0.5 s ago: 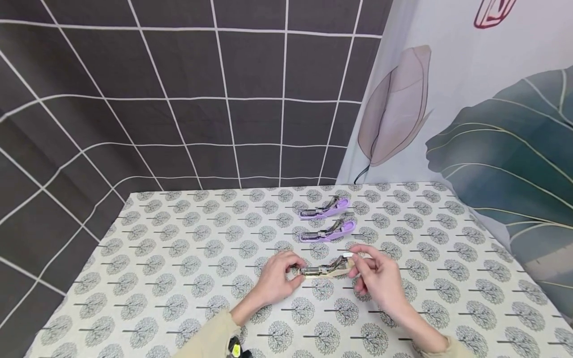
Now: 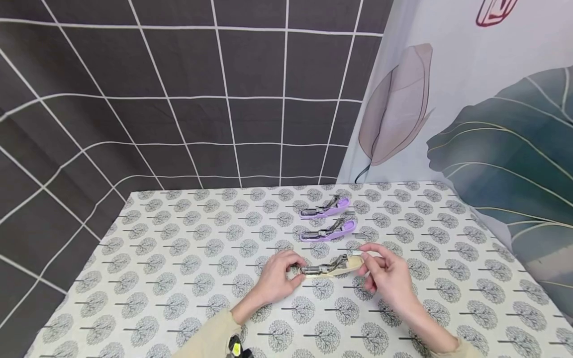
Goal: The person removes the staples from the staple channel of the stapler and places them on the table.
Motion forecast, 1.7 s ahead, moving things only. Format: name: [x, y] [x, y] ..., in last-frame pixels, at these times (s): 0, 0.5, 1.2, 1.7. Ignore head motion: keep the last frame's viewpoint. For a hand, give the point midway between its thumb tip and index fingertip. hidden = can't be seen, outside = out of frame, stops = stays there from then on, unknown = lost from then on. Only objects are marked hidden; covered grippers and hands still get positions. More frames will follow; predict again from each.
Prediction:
right hand: [366, 254] [376, 254] [381, 261] [378, 266]

